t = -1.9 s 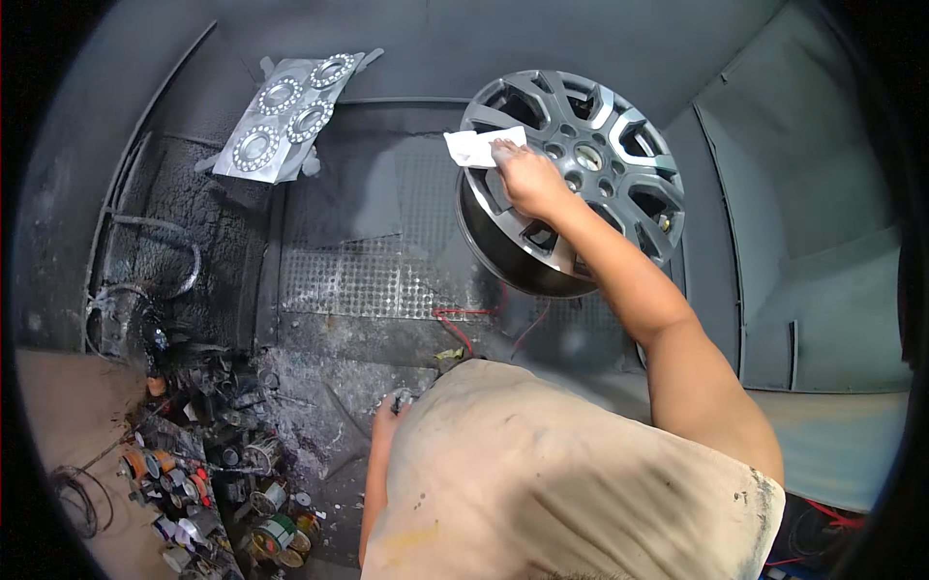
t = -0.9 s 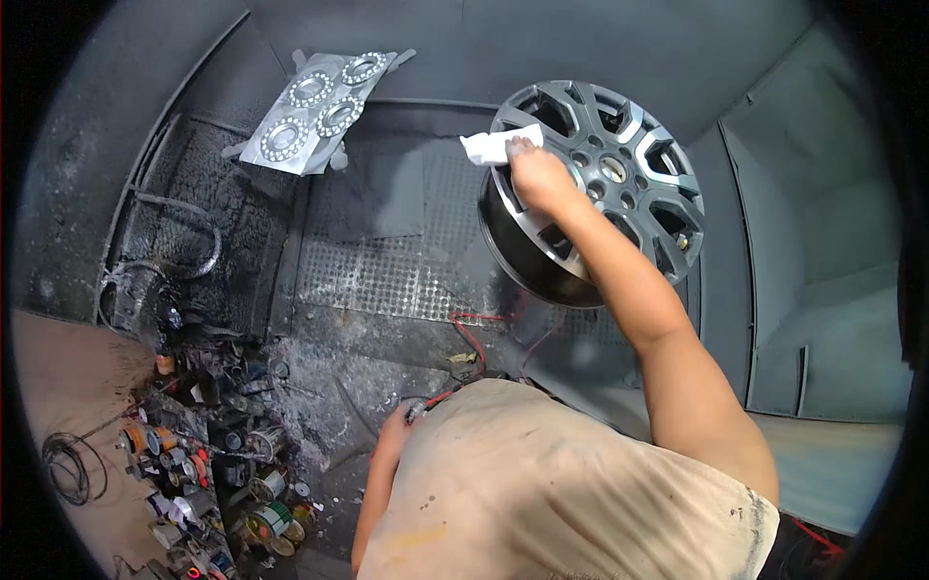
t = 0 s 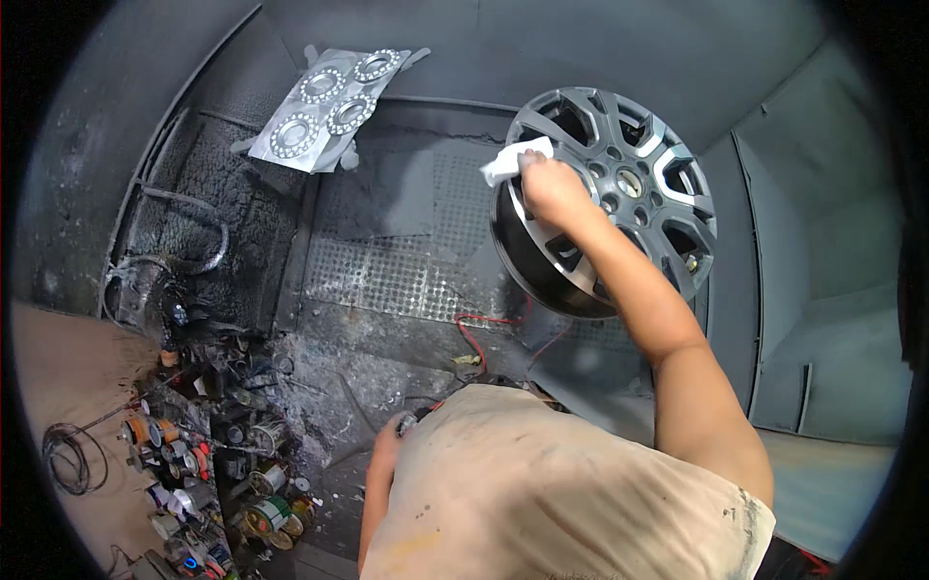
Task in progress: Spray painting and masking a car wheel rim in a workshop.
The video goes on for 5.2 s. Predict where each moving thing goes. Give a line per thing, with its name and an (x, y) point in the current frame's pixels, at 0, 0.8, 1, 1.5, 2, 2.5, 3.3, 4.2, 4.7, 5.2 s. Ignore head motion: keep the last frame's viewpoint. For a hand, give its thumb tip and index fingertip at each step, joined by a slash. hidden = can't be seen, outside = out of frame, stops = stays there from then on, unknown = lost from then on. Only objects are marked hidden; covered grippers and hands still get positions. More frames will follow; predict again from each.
white wiping cloth: (515, 158) (514, 190) (560, 91) (472, 154) (326, 471) (299, 519) (204, 527) stops
metal spray gun with cup: hidden hidden hidden hidden (199, 420) (199, 420) (196, 409) (130, 420) (186, 427) (259, 384)
red air hose: (472, 342) (374, 432) (385, 426) (357, 499) (309, 533) (302, 520) (270, 490) (261, 518) (302, 539) (380, 497)
left hand: (414, 431)/(405, 418) (416, 430)/(408, 415) (403, 439)/(395, 427) (380, 459)/(374, 453) (312, 509)/(304, 499) (273, 535)/(282, 532) (295, 529)/(297, 525) (232, 508)/(233, 495) (269, 508)/(279, 514) (352, 485)/(354, 487)
right hand: (530, 170)/(527, 161) (552, 174)/(554, 174) (589, 113)/(590, 113) (499, 151)/(506, 147) (300, 496)/(298, 481) (278, 476)/(277, 464) (203, 428)/(209, 421) (137, 444)/(130, 432) (188, 449)/(183, 434) (263, 418)/(270, 406)

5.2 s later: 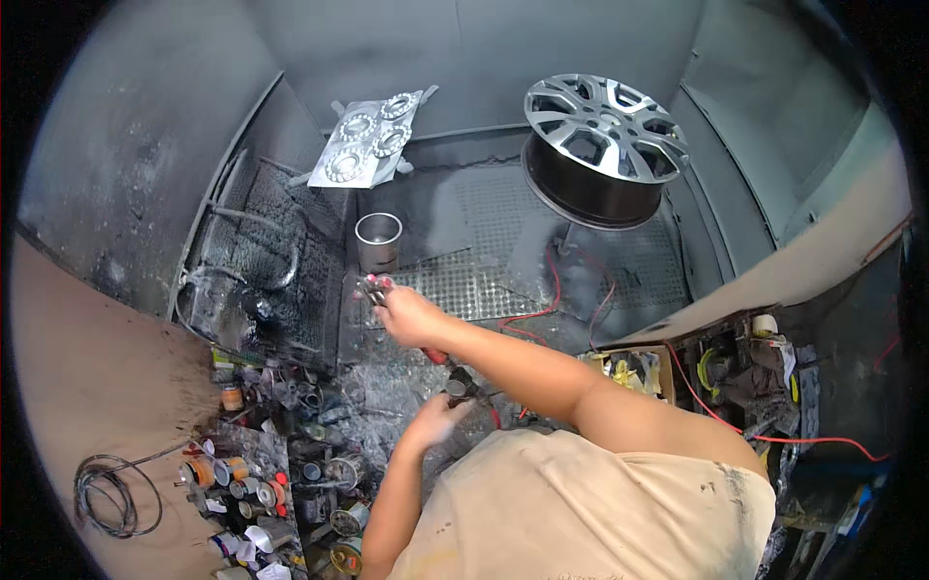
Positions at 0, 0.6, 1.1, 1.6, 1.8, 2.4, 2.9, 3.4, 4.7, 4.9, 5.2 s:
metal spray gun with cup: (377, 281) (558, 219) (624, 140) (657, 114) (634, 112) (719, 155) (694, 201) (659, 206) (589, 129) (583, 126) (608, 118)
red air hose: (493, 415) (567, 334) (599, 223) (592, 202) (597, 180) (624, 212) (641, 281) hidden hidden hidden hidden
left hand: (463, 405)/(464, 414) (567, 293)/(569, 284) (533, 209)/(557, 229) (491, 162)/(513, 173) (494, 148)/(515, 156) (570, 87)/(574, 80) (571, 98)/(565, 91) (570, 133)/(561, 120) (530, 116)/(540, 128) (536, 107)/(544, 121) (537, 100)/(546, 116)
right hand: (380, 311)/(385, 306) (552, 242)/(544, 240) (613, 158)/(610, 163) (648, 129)/(652, 140) (627, 127)/(630, 137) (704, 167)/(704, 173) (679, 210)/(680, 227) (648, 218)/(646, 226) (583, 138)/(584, 141) (575, 133)/(576, 136) (597, 129)/(600, 130)

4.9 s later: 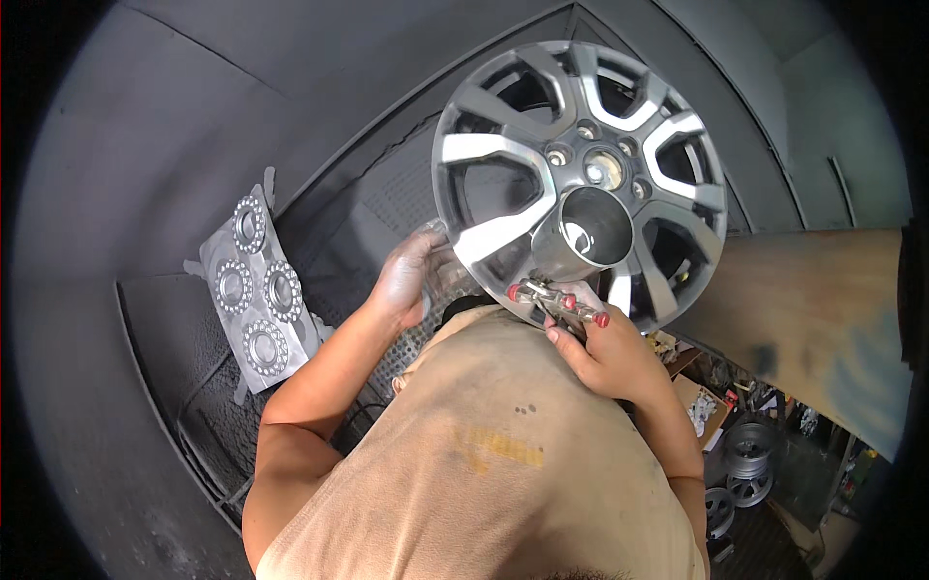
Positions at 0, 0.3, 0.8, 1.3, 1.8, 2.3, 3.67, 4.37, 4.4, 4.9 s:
grey and silver alloy wheel rim: (584, 183) (585, 182) (586, 177) (586, 178) (580, 184) (559, 168) (554, 156) stops
metal spray gun with cup: (560, 291) (605, 259) (576, 285) (682, 223) (662, 176) (803, 344) (803, 377) (780, 396) (778, 395) (786, 388)
red air hose: hidden hidden hidden hidden hidden (666, 466) (682, 486) (676, 492) (679, 493) (670, 483)
left hand: (440, 226)/(465, 228) (435, 215)/(463, 216) (427, 190)/(455, 189) (397, 111)/(418, 121) (416, 123)/(428, 136) (460, 334)/(461, 340) (492, 287)/(503, 284) (452, 251)/(463, 253) (455, 254)/(467, 258) (474, 268)/(485, 276)
right hand: (556, 336)/(552, 308) (592, 300)/(591, 278) (574, 321)/(566, 306) (665, 255)/(662, 246) (639, 221)/(637, 199) (784, 360)/(777, 352) (777, 395)/(770, 393) (760, 414)/(762, 401) (757, 415)/(757, 400) (762, 401)/(760, 402)

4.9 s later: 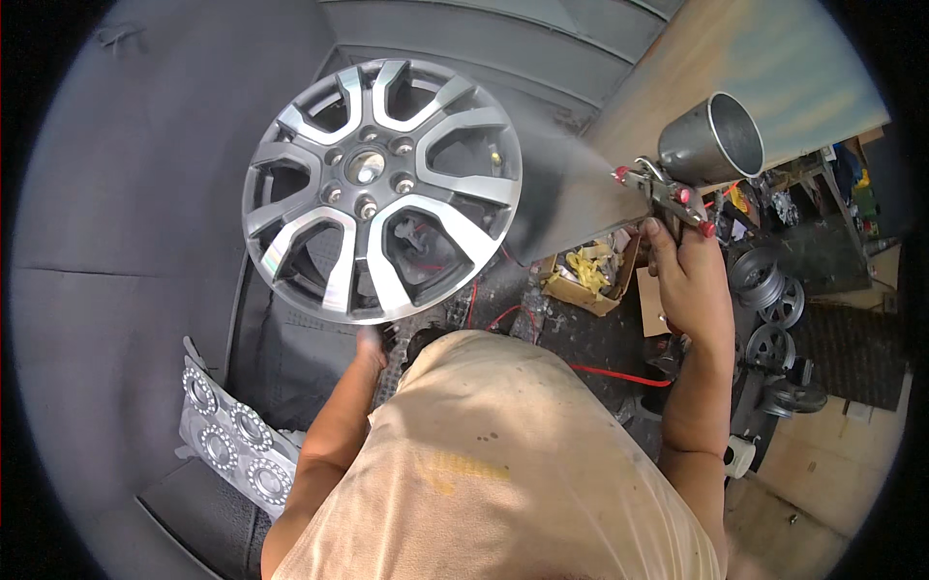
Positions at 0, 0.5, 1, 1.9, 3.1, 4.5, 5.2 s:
grey and silver alloy wheel rim: (377, 184) (377, 187) (379, 188) (376, 192) (371, 195) (353, 203) (356, 204)
metal spray gun with cup: (669, 191) (629, 210) (646, 200) (606, 200) (638, 206) (531, 252) (586, 262)
red air hose: (621, 376) (615, 381) (612, 376) (599, 368) (599, 377) (541, 425) (548, 428)
left hand: (373, 314)/(387, 314) (347, 310)/(359, 303) (370, 312)/(391, 314) (379, 311)/(399, 314) (359, 310)/(374, 312) (319, 312)/(330, 304) (357, 327)/(372, 319)
right hand: (651, 225)/(656, 229) (617, 247)/(620, 235) (627, 237)/(635, 236) (587, 237)/(598, 242) (618, 236)/(624, 225) (516, 290)/(530, 279) (562, 290)/(563, 284)

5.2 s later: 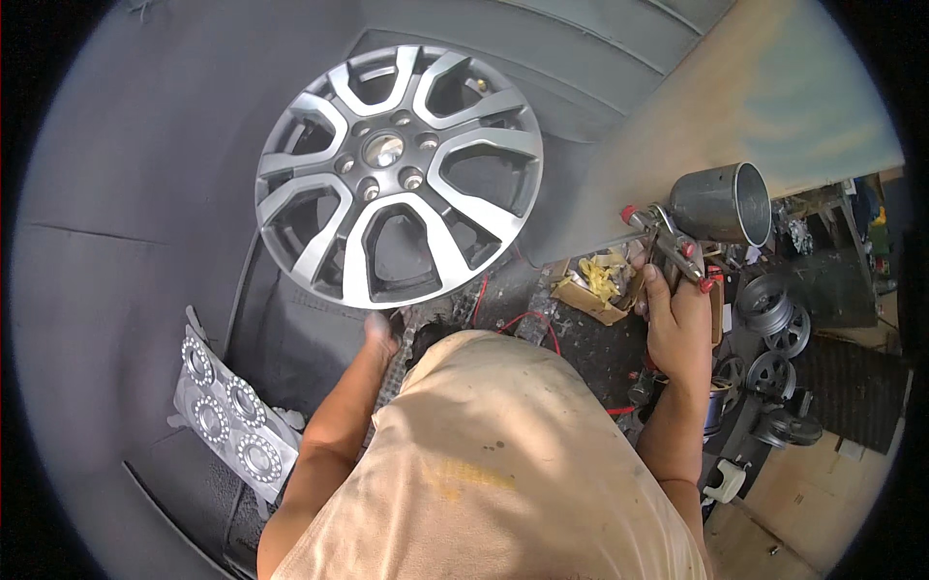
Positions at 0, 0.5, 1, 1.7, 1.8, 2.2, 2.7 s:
metal spray gun with cup: (672, 241) (567, 275) (617, 283) (597, 231) (571, 249) (547, 334) (589, 244)
left hand: (381, 301)/(397, 294) (377, 299)/(391, 294) (402, 297)/(420, 294) (389, 301)/(396, 295) (376, 297)/(384, 291) (413, 299)/(424, 294) (401, 303)/(406, 297)
right hand: (648, 265)/(646, 261) (567, 312)/(562, 288) (602, 325)/(599, 294) (582, 274)/(580, 256) (567, 288)/(566, 264) (548, 371)/(536, 332) (582, 285)/(582, 257)

